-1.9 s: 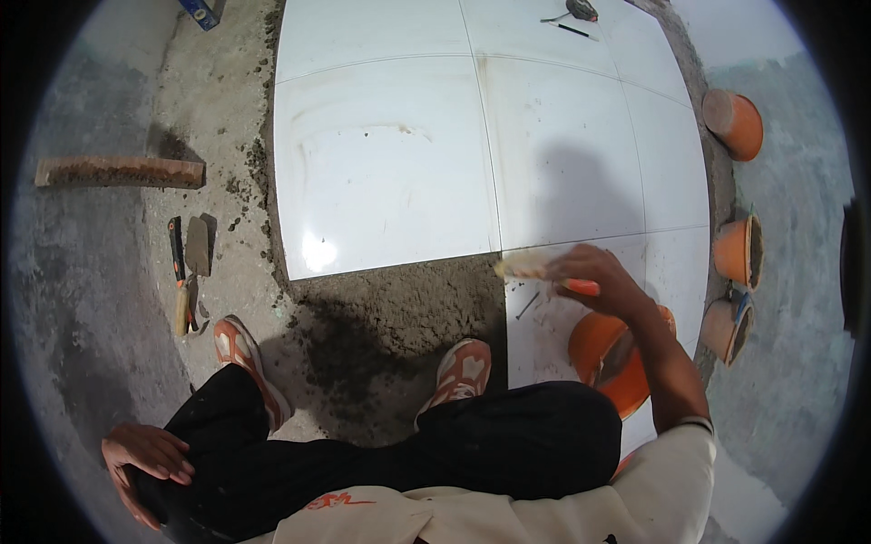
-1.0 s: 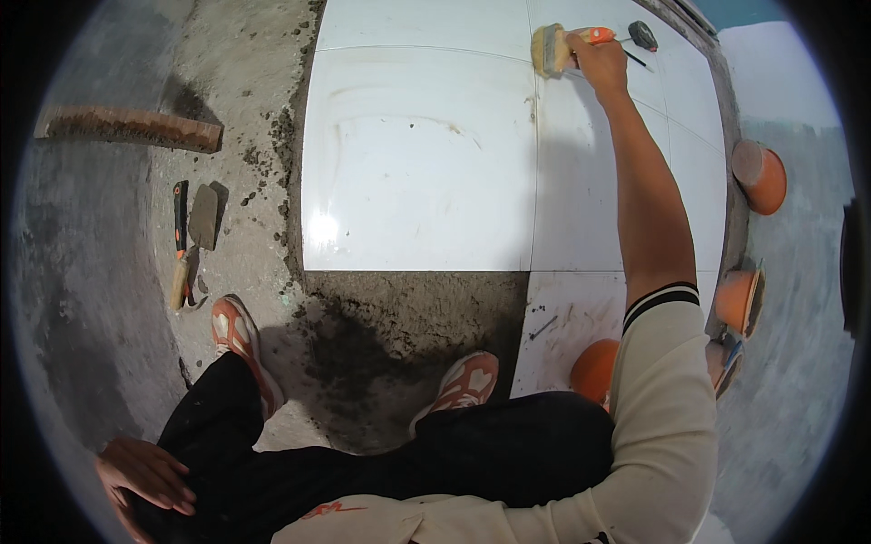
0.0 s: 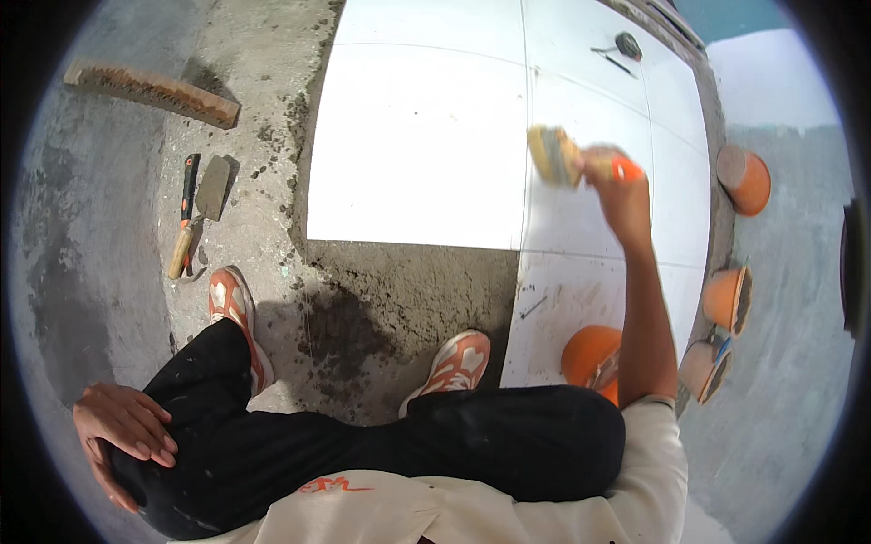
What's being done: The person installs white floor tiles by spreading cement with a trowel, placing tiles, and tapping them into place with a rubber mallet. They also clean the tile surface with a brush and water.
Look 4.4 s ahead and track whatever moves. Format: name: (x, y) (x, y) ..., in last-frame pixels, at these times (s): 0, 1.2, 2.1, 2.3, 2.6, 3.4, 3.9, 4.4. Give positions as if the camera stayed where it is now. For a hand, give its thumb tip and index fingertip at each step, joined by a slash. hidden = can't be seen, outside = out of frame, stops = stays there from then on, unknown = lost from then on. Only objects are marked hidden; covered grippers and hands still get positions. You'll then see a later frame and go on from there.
wide brush with orange-tipped wooden handle: (574, 159) (568, 54) (645, 394) (612, 406) (605, 396) stops
rubber mallet with wooden handle: hidden hidden hidden hidden (486, 461) (514, 390) (495, 196) (486, 185)
left hand: (141, 516)/(149, 450) (121, 513)/(133, 471) (193, 491)/(190, 384) (194, 443)/(194, 307) (176, 421)/(156, 203) (399, 145)/(389, 117) (414, 150)/(398, 118) (413, 150)/(398, 117)
right hand: (582, 163)/(583, 159) (563, 41)/(568, 46) (660, 415)/(655, 409) (630, 422)/(627, 417) (589, 473)/(577, 473) (486, 416)/(492, 412) (464, 223)/(467, 216) (452, 210)/(457, 202)

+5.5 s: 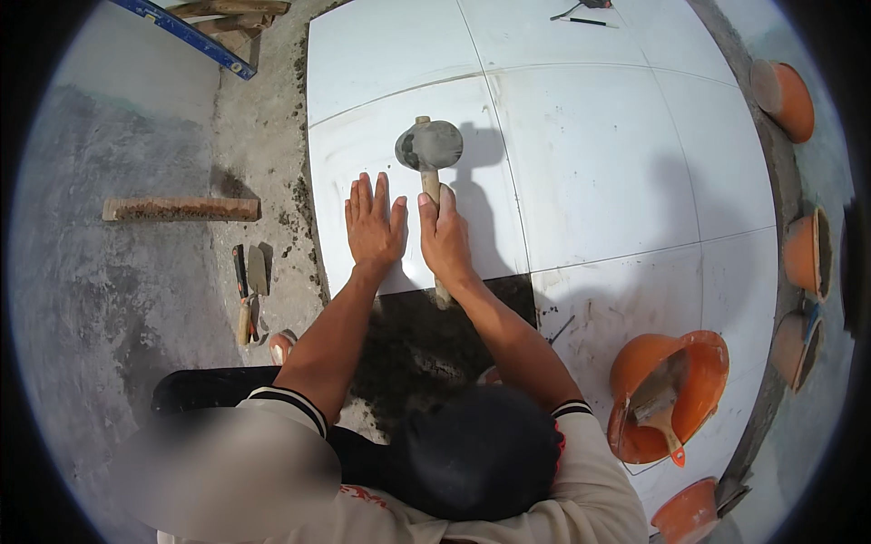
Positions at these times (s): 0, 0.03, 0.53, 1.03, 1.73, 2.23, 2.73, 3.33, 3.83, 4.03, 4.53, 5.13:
rubber mallet with wooden handle: (430, 170) (433, 170) (486, 281) (599, 351) (581, 327) (578, 310) (559, 350) (514, 377) (498, 362) (547, 396) hidden hidden
left hand: (402, 203)/(379, 177) (402, 201)/(380, 175) (407, 195)/(388, 172) (522, 262)/(530, 229) (485, 124)/(466, 100) (379, 111)/(358, 98) (308, 141)/(283, 129) (405, 240)/(398, 198) (407, 270)/(403, 229) (393, 251)/(392, 214) (308, 235)/(308, 203) (278, 326)/(282, 303)
right hand: (425, 198)/(434, 193) (425, 197)/(435, 192) (483, 311)/(481, 298) (579, 368)/(582, 348) (571, 351)/(572, 337) (568, 335)/(563, 331) (539, 376)/(555, 362) (518, 401)/(533, 383) (506, 389)/(524, 373) (546, 424)/(559, 417) (580, 467)/(599, 469) (572, 354)/(578, 353)

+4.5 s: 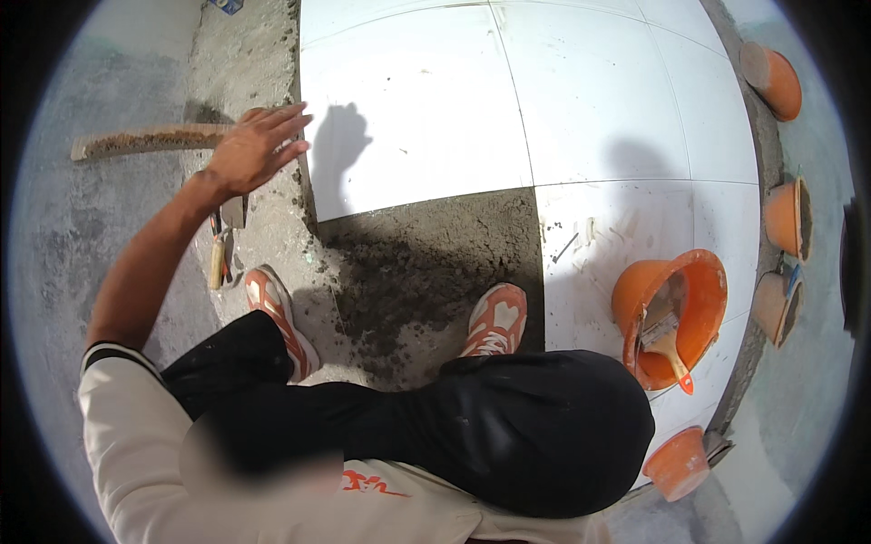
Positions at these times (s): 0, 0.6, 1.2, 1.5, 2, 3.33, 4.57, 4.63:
left hand: (302, 146)/(303, 115) (264, 253)/(269, 229) (251, 277)/(253, 275) (252, 309)/(252, 326) (258, 372)/(253, 360) outside/(276, 525) outside outside
right hand: (586, 406)/(603, 409) (580, 278)/(585, 278) (615, 227)/(622, 233) (635, 243)/(643, 241) (580, 395)/(581, 390) outside (418, 540)/(424, 524) (394, 530)/(401, 511)

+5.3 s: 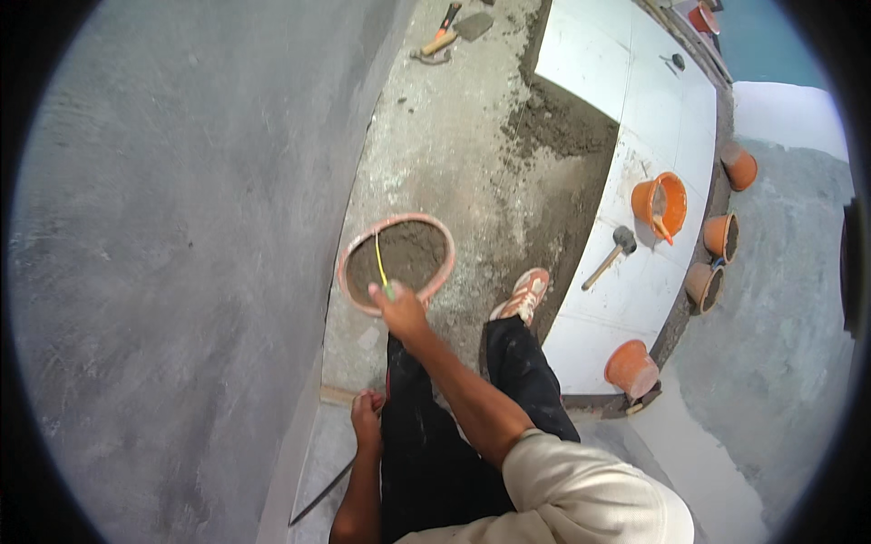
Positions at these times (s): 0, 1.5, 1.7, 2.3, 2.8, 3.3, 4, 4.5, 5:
orange mortar bucket with yellow-green handle: (396, 264) (536, 161) (495, 195) (534, 245) (417, 254) (594, 204) (728, 186) stops
left hand: (363, 392)/(376, 394) (578, 137)/(552, 123) (500, 143)/(491, 151) (528, 183)/(528, 198) (344, 209)/(363, 217) (438, 333)/(414, 336) (506, 298)/(473, 280) (529, 229)/(491, 194) (494, 237)/(455, 198)
right hand: (371, 289)/(385, 304) (603, 207)/(597, 218) (581, 238)/(584, 250) (629, 298)/(620, 295) (522, 296)/(529, 287) (678, 249)/(683, 243) (754, 247)/(750, 250) (626, 340)/(607, 337) (608, 293)/(600, 298)

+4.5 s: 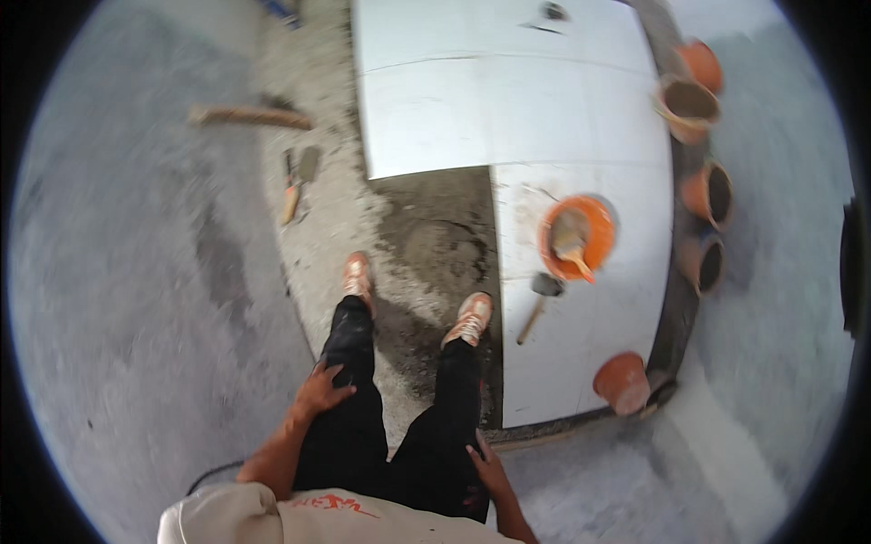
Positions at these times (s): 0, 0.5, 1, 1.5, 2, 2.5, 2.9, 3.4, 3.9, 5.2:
trowel with wooden handle: (301, 181) (301, 181) (301, 181) (301, 181) (301, 181) (309, 179) (332, 123) (348, 119) (351, 97) (362, 212)
left hand: (355, 392)/(338, 366) (347, 394)/(328, 367) (357, 385)/(348, 366) (329, 334)/(330, 342) (314, 254)/(318, 255) (287, 255)/(293, 256) (293, 241)/(303, 242) (314, 241)/(323, 241) (301, 232)/(314, 232) (309, 253)/(321, 253)
right hand: (467, 447)/(476, 432) (472, 395)/(477, 393) (463, 401)/(468, 393) (459, 428)/(465, 419) (328, 233)/(334, 231) (307, 199)/(319, 200) (331, 145)/(343, 148) (347, 131)/(354, 136) (348, 105)/(354, 112) (357, 235)/(373, 231)

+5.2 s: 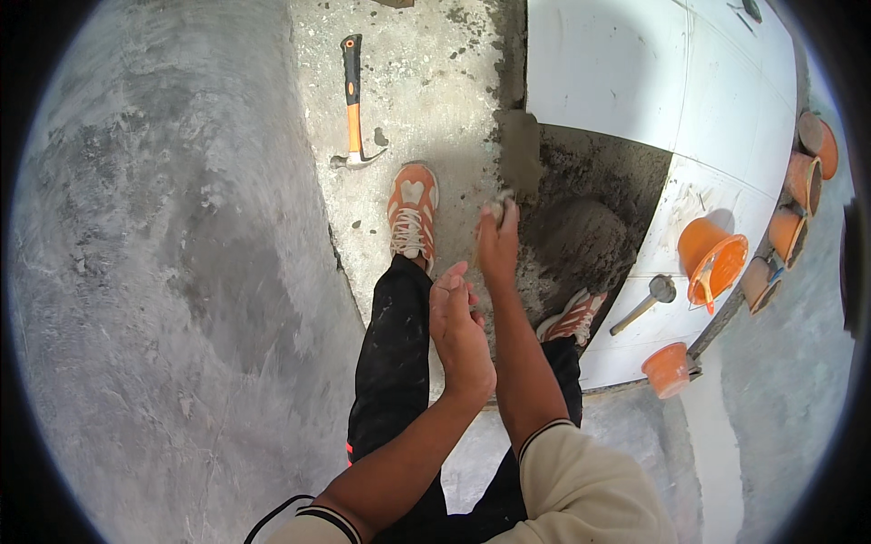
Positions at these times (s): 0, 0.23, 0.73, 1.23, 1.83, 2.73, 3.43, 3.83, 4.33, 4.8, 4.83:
trowel with wooden handle: (513, 177) (492, 119) (500, 104) (528, 176) (492, 71) (525, 137) (469, 34) (495, 12) (495, 9) outside outside
left hand: (455, 281)/(463, 267) (462, 285)/(470, 271) (460, 283)/(468, 269) (466, 288)/(471, 272) (455, 277)/(466, 265) (458, 279)/(466, 265) (450, 268)/(462, 256) (452, 261)/(464, 249) (444, 252)/(461, 240) (438, 244)/(459, 235) (439, 244)/(460, 235)
right hand: (487, 205)/(502, 195) (485, 139)/(488, 143) (489, 119)/(496, 126) (518, 200)/(508, 200) (496, 86)/(496, 94) (516, 165)/(508, 166) (482, 45)/(482, 64) (492, 21)/(508, 31) (493, 22)/(514, 31) outside/(497, 8) outside/(504, 8)

